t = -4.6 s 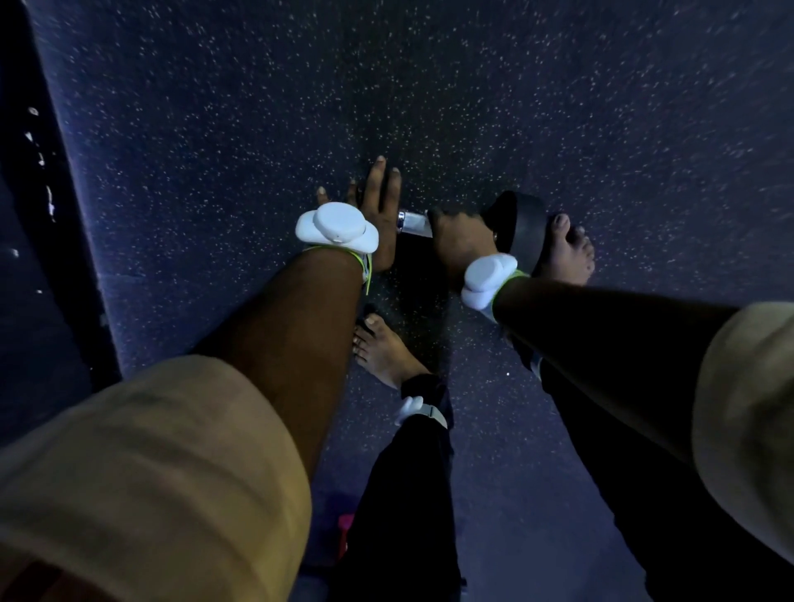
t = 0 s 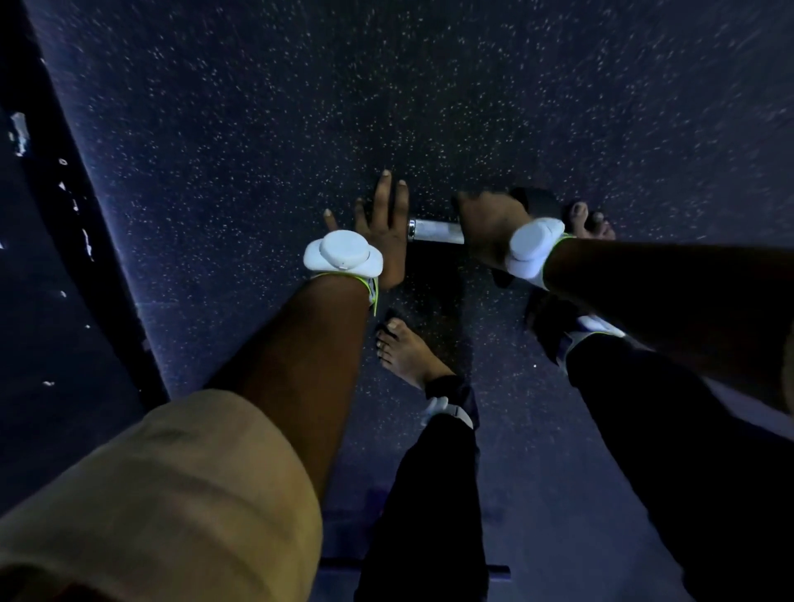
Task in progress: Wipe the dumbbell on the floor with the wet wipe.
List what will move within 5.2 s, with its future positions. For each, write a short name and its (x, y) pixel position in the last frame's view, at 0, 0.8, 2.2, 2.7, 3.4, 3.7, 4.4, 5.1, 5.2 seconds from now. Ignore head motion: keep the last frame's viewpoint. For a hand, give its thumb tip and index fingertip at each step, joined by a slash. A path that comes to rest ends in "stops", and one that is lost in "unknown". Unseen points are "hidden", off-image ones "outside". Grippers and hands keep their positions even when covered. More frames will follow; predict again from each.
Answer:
left hand: (397, 253)/(397, 184) (402, 247)/(398, 184) (401, 261)/(397, 187) (401, 253)/(399, 184) (435, 213)/(424, 190) unknown
right hand: (463, 205)/(462, 191) (458, 244)/(460, 249) unknown

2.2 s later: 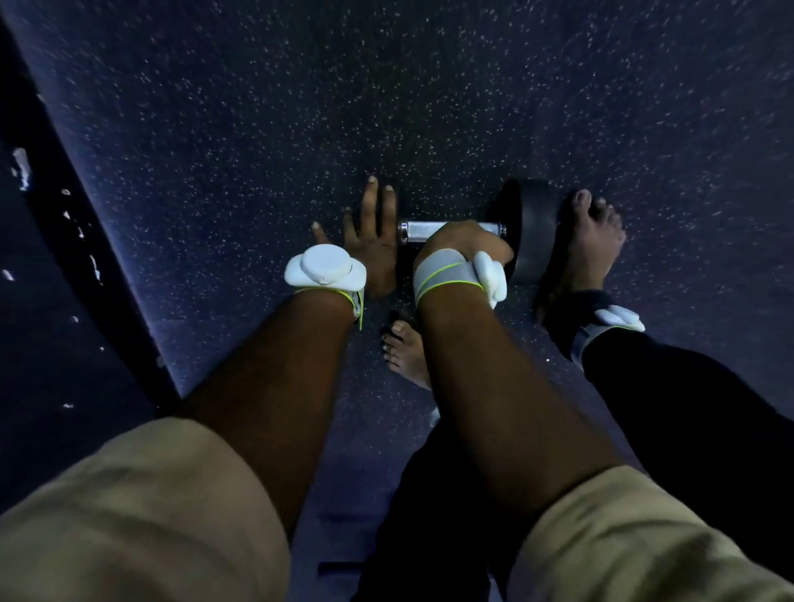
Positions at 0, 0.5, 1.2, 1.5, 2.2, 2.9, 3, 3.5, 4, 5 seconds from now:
left hand: (396, 264)/(385, 189) (395, 256)/(387, 186) (411, 216)/(401, 192) unknown

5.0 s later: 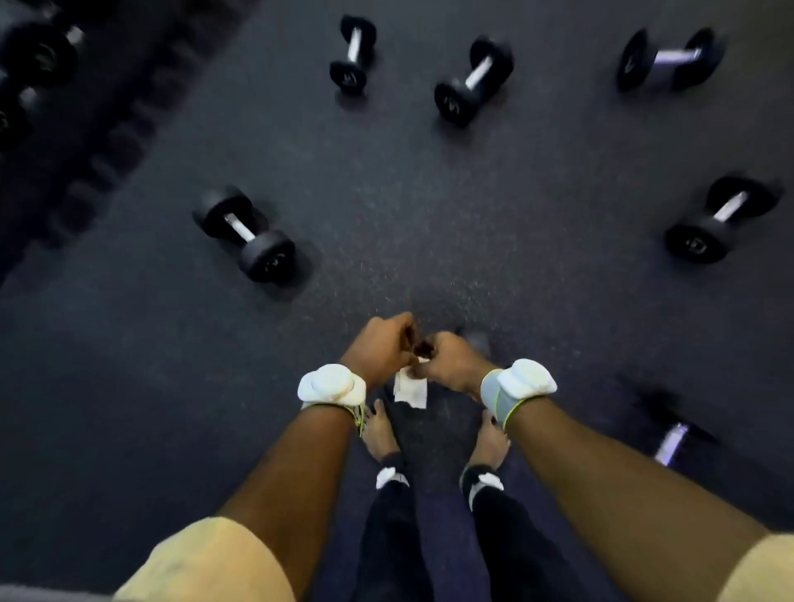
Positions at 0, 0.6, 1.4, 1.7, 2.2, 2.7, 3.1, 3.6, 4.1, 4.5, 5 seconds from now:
white wet wipe: (411, 386) (414, 335) hidden hidden hidden hidden hidden (432, 353) (441, 354) (438, 353) (440, 359)
left hand: (410, 358)/(412, 343) (404, 392)/(394, 335) (397, 389)/(394, 334) stops
right hand: (408, 374)/(415, 365) (420, 339)/(415, 333) (412, 367)/(413, 366) (415, 357)/(417, 358) (413, 356)/(416, 358) (417, 367)/(421, 370) (421, 361)/(420, 360) (431, 367)/(432, 364) (437, 363)/(439, 360) (443, 363)/(449, 365) (444, 361)/(450, 360)

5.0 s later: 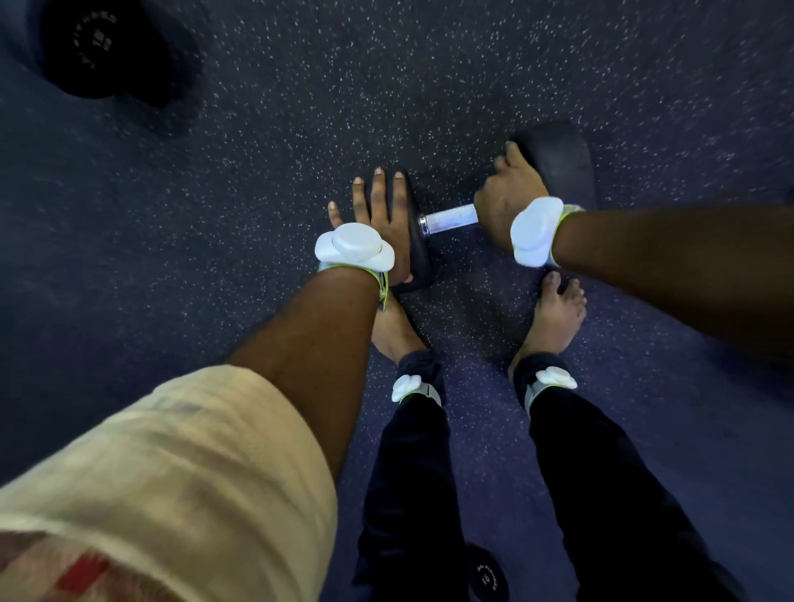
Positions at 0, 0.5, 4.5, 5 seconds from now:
white wet wipe: (483, 210) (487, 222) (512, 200) (491, 214)
left hand: (408, 275)/(391, 176) (410, 268)/(393, 180) (403, 252)/(394, 180) (408, 277)/(393, 178)
right hand: (493, 213)/(501, 208) (457, 211)/(475, 218) (580, 269)/(568, 277) unknown

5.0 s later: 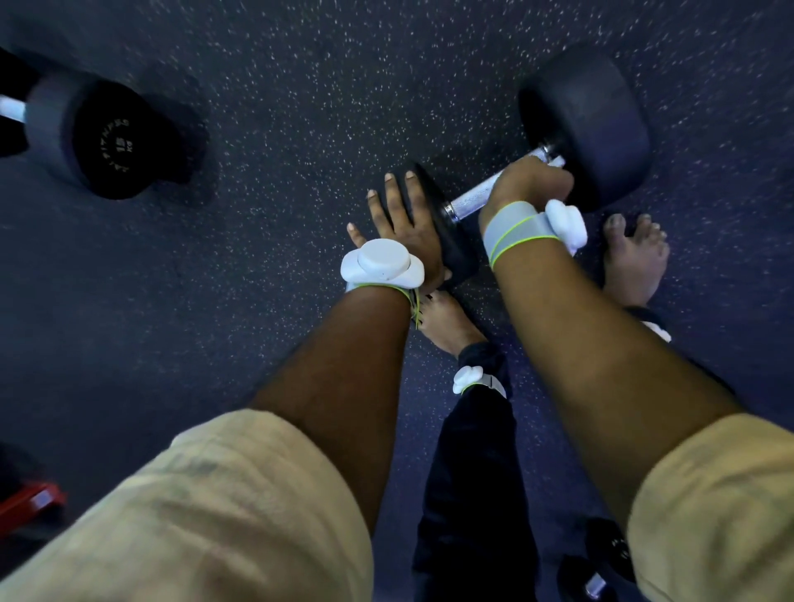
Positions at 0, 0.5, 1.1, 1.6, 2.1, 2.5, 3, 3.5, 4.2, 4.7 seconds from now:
white wet wipe: (520, 175) (496, 204) (385, 223) (69, 380) outside outside outside outside outside outside
left hand: (448, 271)/(403, 176) (450, 274)/(403, 177) (332, 224)/(326, 200) (18, 399)/(36, 376) outside outside outside outside outside outside

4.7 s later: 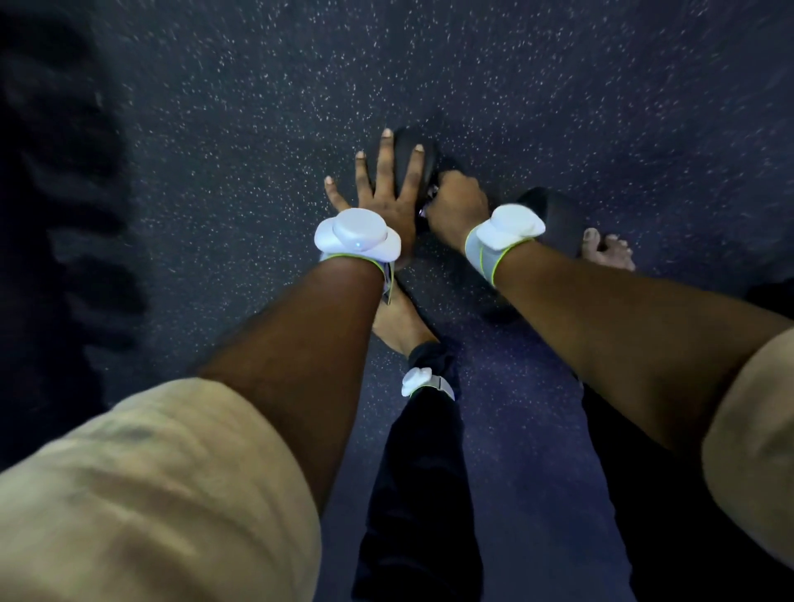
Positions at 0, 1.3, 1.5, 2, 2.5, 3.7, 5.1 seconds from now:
white wet wipe: (432, 192) (434, 199) (434, 200) (436, 204) (437, 205) (438, 200) (477, 154)
left hand: (409, 215)/(412, 142) (392, 231)/(410, 158) (399, 222)/(409, 155) (396, 227)/(407, 159) (393, 227)/(406, 161) (398, 230)/(413, 147) (438, 134)/(445, 63)
right hand: (433, 198)/(436, 192) (444, 210)/(460, 212) (432, 209)/(439, 207) (424, 212)/(437, 216) (428, 211)/(441, 217) (452, 212)/(445, 205) (481, 182)/(487, 145)

